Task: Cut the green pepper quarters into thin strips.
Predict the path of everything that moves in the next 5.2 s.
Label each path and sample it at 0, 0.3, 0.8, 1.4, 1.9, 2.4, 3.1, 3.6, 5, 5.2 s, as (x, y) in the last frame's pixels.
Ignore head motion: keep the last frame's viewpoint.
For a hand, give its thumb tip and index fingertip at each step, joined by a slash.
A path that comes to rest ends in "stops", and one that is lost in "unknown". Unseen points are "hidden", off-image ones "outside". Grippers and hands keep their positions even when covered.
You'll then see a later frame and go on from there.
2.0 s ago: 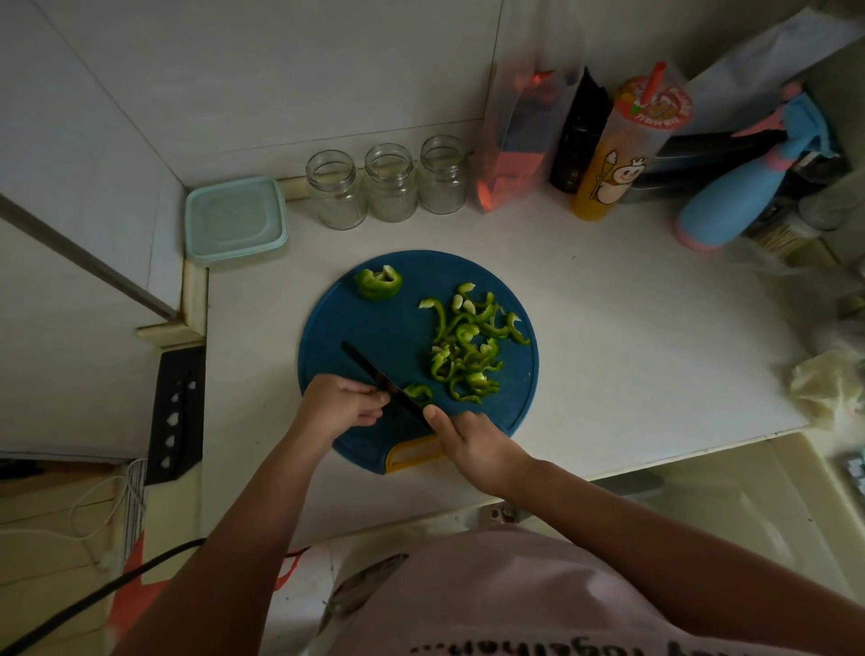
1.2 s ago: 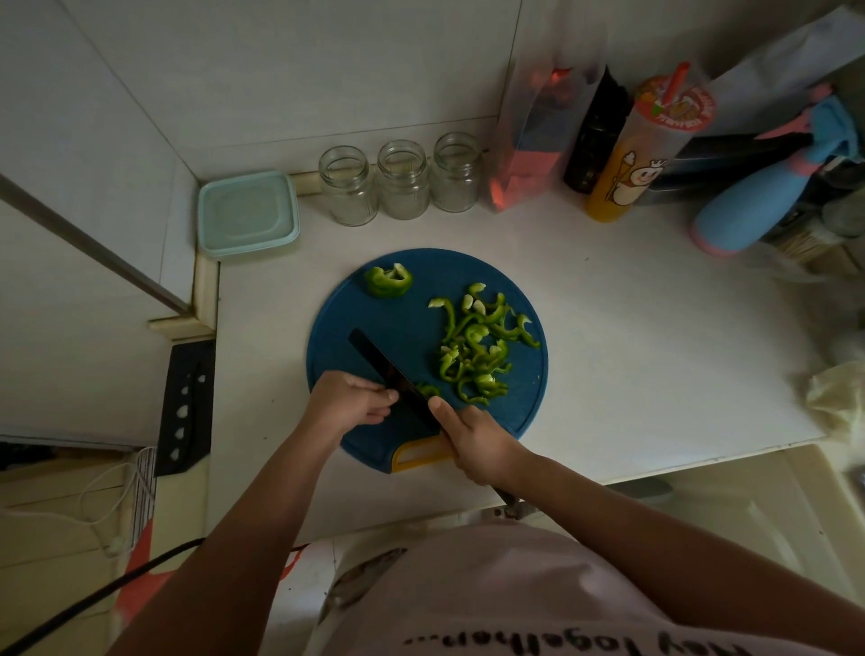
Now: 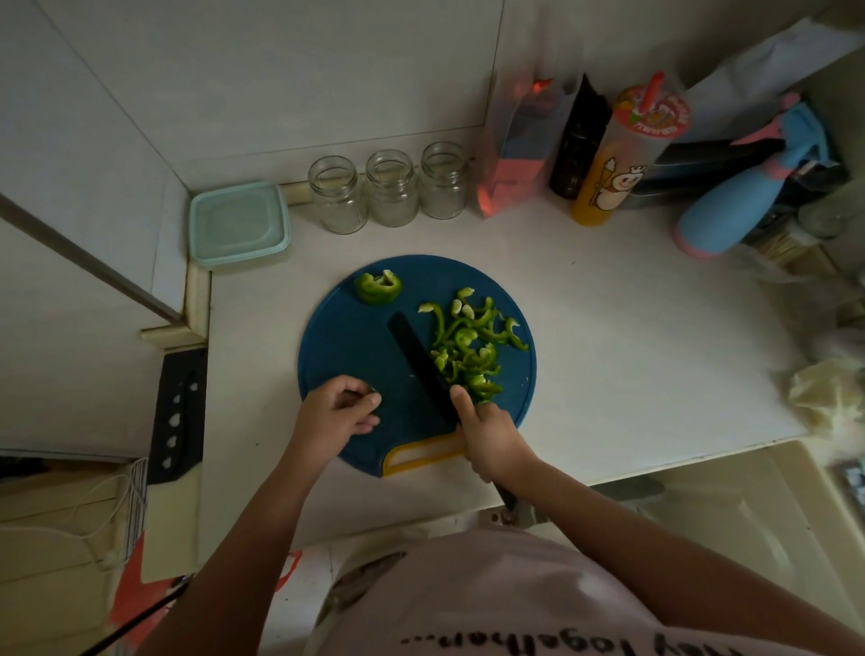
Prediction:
black kitchen knife: (449, 406) (455, 398) (456, 410) (451, 415) (433, 431) (441, 424) (444, 421) (438, 412) (449, 403) (443, 408)
small green pepper piece: (372, 392) (376, 404) (377, 405) (388, 418) (390, 408) (404, 403) (396, 399) (402, 398) (414, 393) (410, 399)
left hand: (375, 397)/(371, 394) (381, 411)/(375, 405) (377, 413)/(379, 396) (395, 406)/(385, 405) (385, 393)/(386, 397) (405, 394)/(396, 398) (392, 398)/(392, 392) (401, 396)/(396, 401) (419, 387)/(401, 396) (413, 389)/(404, 407)
right hand: (450, 384)/(461, 439) (458, 374)/(469, 429) (456, 389)/(477, 441) (452, 401)/(477, 454) (438, 422)/(461, 471) (440, 411)/(460, 464) (442, 399)/(459, 454) (437, 402)/(464, 456) (451, 396)/(468, 448) (445, 399)/(464, 454)

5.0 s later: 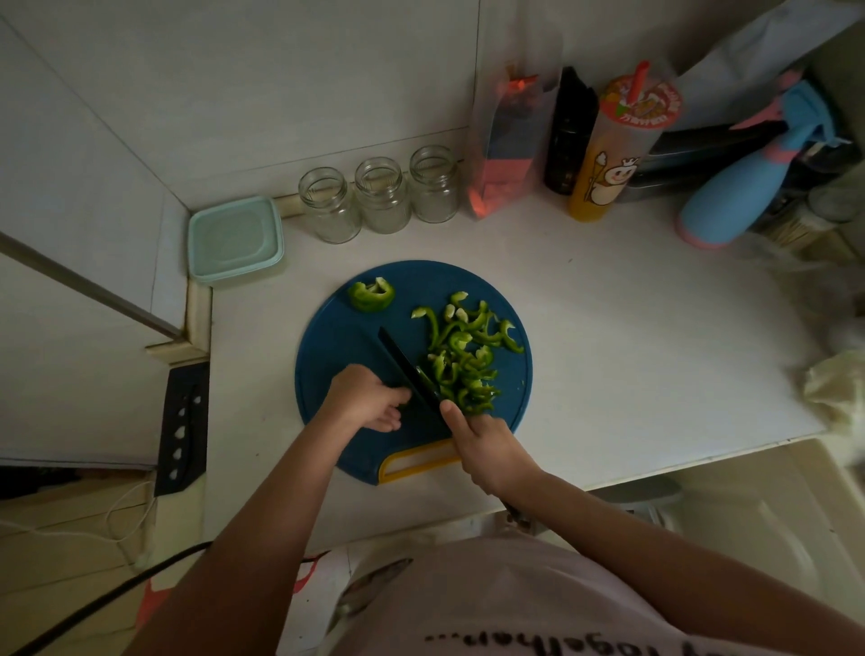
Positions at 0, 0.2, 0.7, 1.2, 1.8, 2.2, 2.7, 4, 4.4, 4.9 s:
black kitchen knife: (441, 410) (434, 416) (432, 421) (427, 423) (423, 422) (410, 411) (430, 408) (440, 372) (434, 415) (416, 420)
green pepper quarter: (370, 295) (370, 295) (370, 295) (370, 295) (370, 295) (370, 295) (370, 295) (345, 311) (340, 376) (367, 391)
left hand: (413, 395)/(394, 404) (406, 397)/(398, 415) (414, 412)/(403, 417) (402, 405)/(396, 425) (400, 403)/(396, 423) (396, 407)/(395, 425) (401, 403)/(396, 426) (363, 336)/(343, 301) (342, 404)/(341, 358) (371, 411)/(364, 371)
right hand: (442, 404)/(461, 455) (435, 406)/(456, 461) (435, 397)/(446, 451) (430, 403)/(444, 458) (424, 401)/(440, 453) (435, 435)/(446, 384) (427, 389)/(444, 442) (445, 349)/(460, 405) (438, 396)/(453, 451) (417, 411)/(443, 468)

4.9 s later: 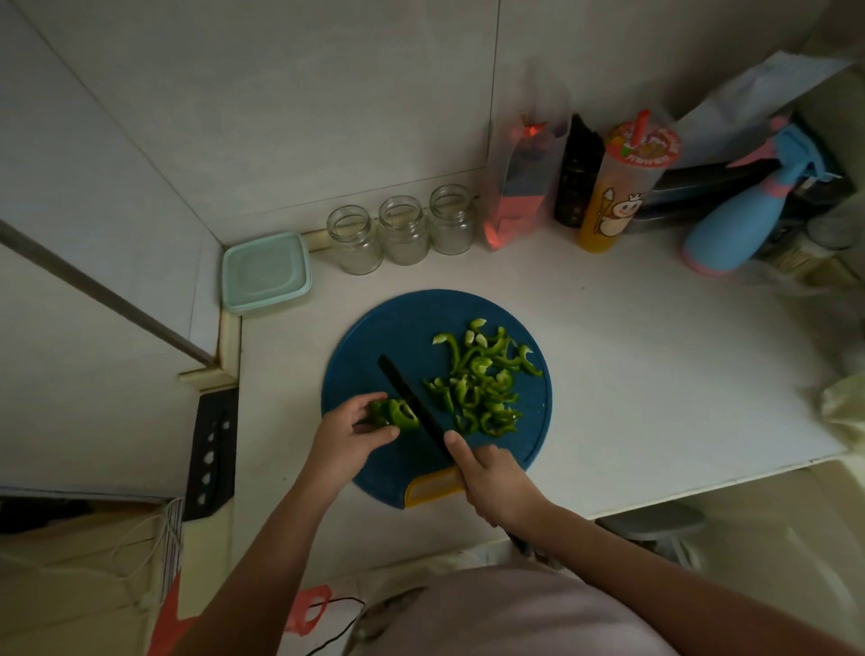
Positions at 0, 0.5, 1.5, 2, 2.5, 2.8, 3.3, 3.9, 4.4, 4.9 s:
black kitchen knife: (443, 441) (434, 437) (416, 422) (418, 432) (426, 433) (422, 430) (418, 415) (396, 413) (395, 414) (403, 407)
left hand: (397, 433)/(390, 395) (405, 429)/(373, 405) (411, 425)/(387, 379) (414, 434)/(387, 397) (420, 437)/(386, 404) (421, 435)/(389, 407) (415, 433)/(386, 404) (405, 430)/(372, 406) (399, 423)/(366, 399) (418, 422)/(378, 396)
right hand: (444, 432)/(470, 489) (437, 433)/(463, 484) (417, 418)/(443, 464) (428, 435)/(440, 472) (429, 436)/(452, 472) (425, 434)/(439, 469) (421, 412)/(449, 450) (399, 418)/(429, 445) (391, 416)/(427, 448) (406, 405)/(431, 439)

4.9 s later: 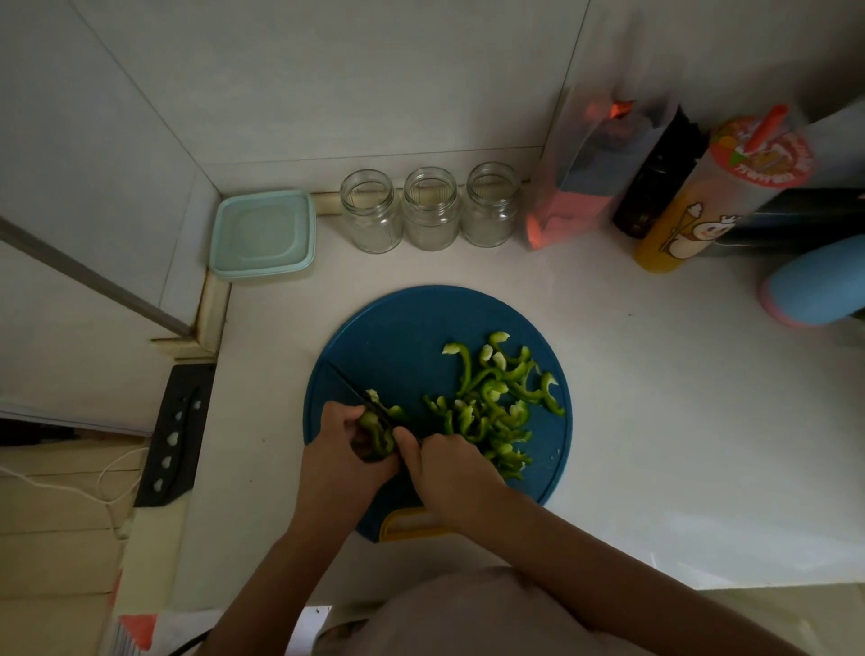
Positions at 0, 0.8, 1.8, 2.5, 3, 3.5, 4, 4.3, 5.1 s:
black kitchen knife: (395, 429) (414, 470) (408, 488) (408, 479) (404, 475) (391, 473) (383, 468) (379, 458) (370, 440)
green pepper quarter: (377, 429) (385, 437) (378, 448) (379, 444) (380, 447) (373, 444) (369, 443) stops
left hand: (410, 451)/(368, 413) (411, 461)/(371, 425) (388, 459)/(374, 444) (403, 467)/(369, 426) (404, 470)/(366, 425) (394, 472)/(360, 423) (394, 470)/(361, 420) (394, 464)/(359, 415) (390, 454)/(352, 439)
right hand: (398, 429)/(422, 472) (419, 489)/(456, 530) (413, 503)/(444, 528) (413, 487)/(444, 534) (409, 498)/(432, 517) (390, 490)/(421, 517) (382, 475)/(415, 518) (375, 463)/(407, 510) (367, 440)/(395, 486)

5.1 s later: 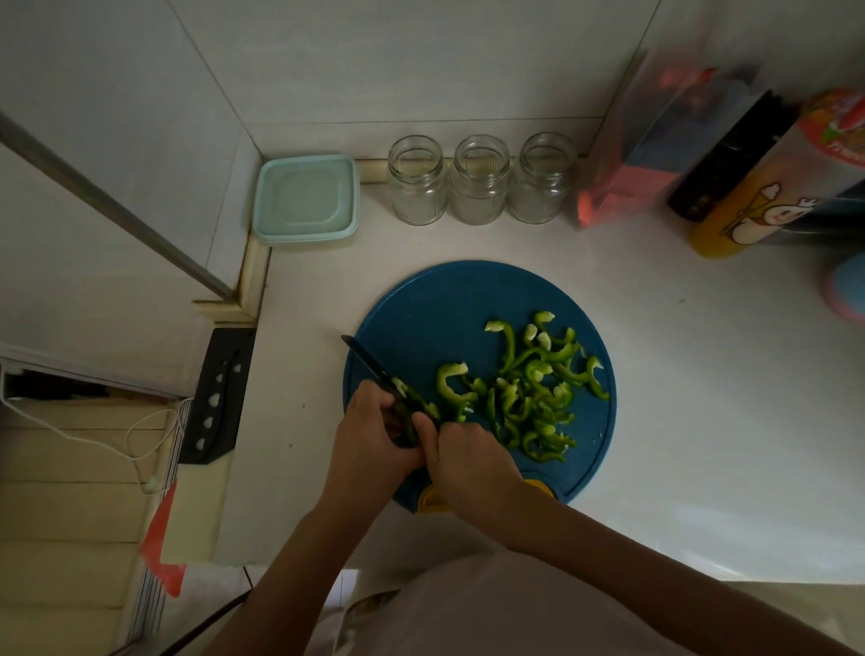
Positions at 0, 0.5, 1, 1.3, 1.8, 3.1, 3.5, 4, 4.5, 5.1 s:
black kitchen knife: (415, 413) (430, 394) (462, 444) (460, 460) (476, 462) (492, 470) (487, 475) (484, 473) (467, 455) (474, 454)
green pepper quarter: (407, 413) (406, 430) (417, 419) (422, 422) (428, 419) (438, 433) (432, 431) (436, 428) (427, 436) (429, 435)
left hand: (433, 428)/(396, 410) (435, 456)/(399, 420) (440, 445)/(401, 409) (456, 448)/(409, 401) (447, 438)/(415, 389) (464, 460)/(418, 412) (440, 446)/(424, 422) (436, 447)/(448, 455) (427, 426)/(429, 457) (440, 432)/(443, 447)
right hand: (412, 412)/(439, 460) (437, 423)/(457, 375) (466, 444)/(508, 502) (468, 464)/(510, 517) (487, 470)/(522, 521) (506, 474)/(542, 522) (510, 483)/(521, 518) (505, 478)/(522, 518) (474, 457)/(511, 510) (477, 445)/(504, 512)

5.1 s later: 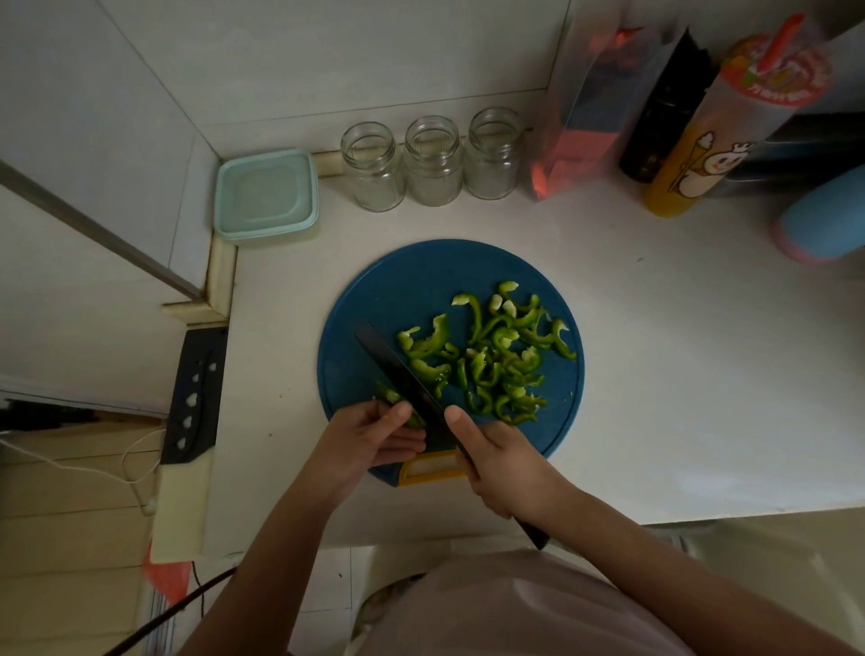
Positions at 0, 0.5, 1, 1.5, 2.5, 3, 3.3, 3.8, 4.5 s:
black kitchen knife: (442, 418) (441, 423) (443, 418) (440, 416) (428, 418) (424, 418) (427, 422) (416, 413) (454, 391)
left hand: (411, 403)/(417, 419) (405, 399)/(413, 414) (407, 393)/(415, 409) (402, 393)/(408, 417) (394, 394)/(408, 410) (394, 400)/(407, 421) (405, 406)/(409, 425) (400, 403)/(408, 425) (388, 399)/(394, 429)
right hand: (443, 409)/(476, 471) (447, 421)/(483, 476) (450, 417)/(484, 470) (446, 415)/(486, 468) (432, 418)/(476, 468) (425, 419)/(468, 466) (427, 414)/(456, 469) (441, 397)/(426, 412) (454, 365)/(470, 429)

